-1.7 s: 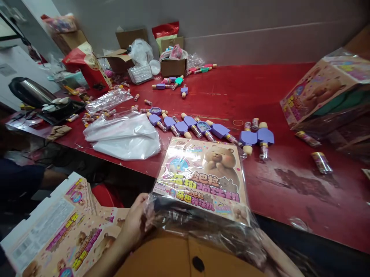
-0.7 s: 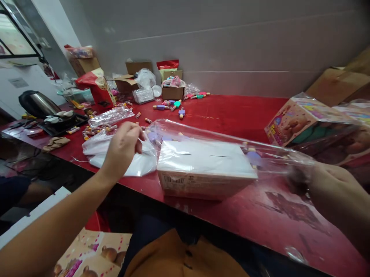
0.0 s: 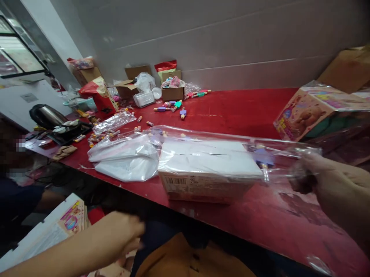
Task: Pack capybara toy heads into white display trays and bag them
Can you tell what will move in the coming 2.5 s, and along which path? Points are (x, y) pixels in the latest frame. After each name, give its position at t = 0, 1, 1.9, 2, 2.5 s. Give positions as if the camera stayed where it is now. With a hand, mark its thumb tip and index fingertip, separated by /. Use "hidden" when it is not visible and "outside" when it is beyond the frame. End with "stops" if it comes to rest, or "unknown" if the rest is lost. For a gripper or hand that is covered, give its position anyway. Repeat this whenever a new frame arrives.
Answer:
clear plastic packaging bag: (223, 152) (221, 150) (221, 142) (219, 140) (210, 143)
right hand: (302, 153)/(304, 185) (277, 144)/(289, 135) unknown

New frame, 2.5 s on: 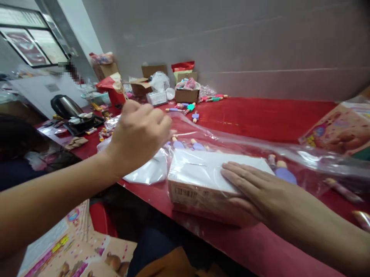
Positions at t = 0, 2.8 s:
clear plastic packaging bag: (231, 162) (221, 175)
left hand: (173, 135)/(163, 131) (179, 206)/(184, 205)
right hand: (244, 199)/(225, 178) (345, 174)/(274, 164)

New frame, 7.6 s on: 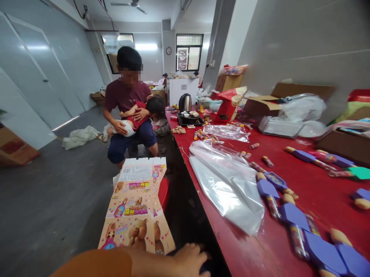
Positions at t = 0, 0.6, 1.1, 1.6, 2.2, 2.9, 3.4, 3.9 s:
small candy tube with yellow cap: hidden hidden outside outside outside (252, 258) (249, 274) hidden
left hand: outside/(210, 258) (203, 259)/(207, 250) (209, 248)/(208, 244) (209, 241)/(207, 235) (220, 275)/outside outside outside (243, 159)/(243, 160)

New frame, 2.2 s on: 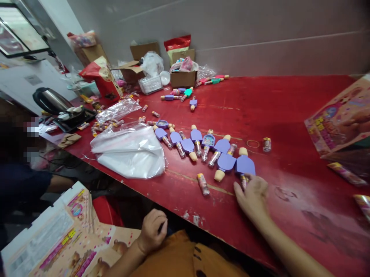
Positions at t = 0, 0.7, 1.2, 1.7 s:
purple popsicle candy toy: (245, 165) (237, 168) stops
purple popsicle candy toy: (226, 162) (218, 160) stops
small candy tube with yellow cap: (203, 184) (174, 184) (179, 195) hidden
left hand: (163, 221)/(166, 224) (183, 196)/(189, 195) (190, 203)/(191, 208) (137, 130)/(139, 130)
right hand: (236, 182)/(244, 176) (239, 186)/(244, 185) unknown

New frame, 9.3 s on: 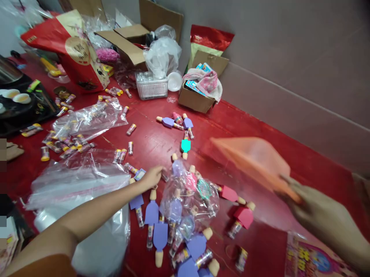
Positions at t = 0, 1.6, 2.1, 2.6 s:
orange plastic scoop: (254, 162) (261, 241) outside outside
crumpled clear plastic bag: (190, 200) (150, 255) outside outside
left hand: (160, 170)/(166, 171) (131, 252)/(134, 242) unknown
right hand: (282, 190)/(271, 183) outside/(261, 268) unknown

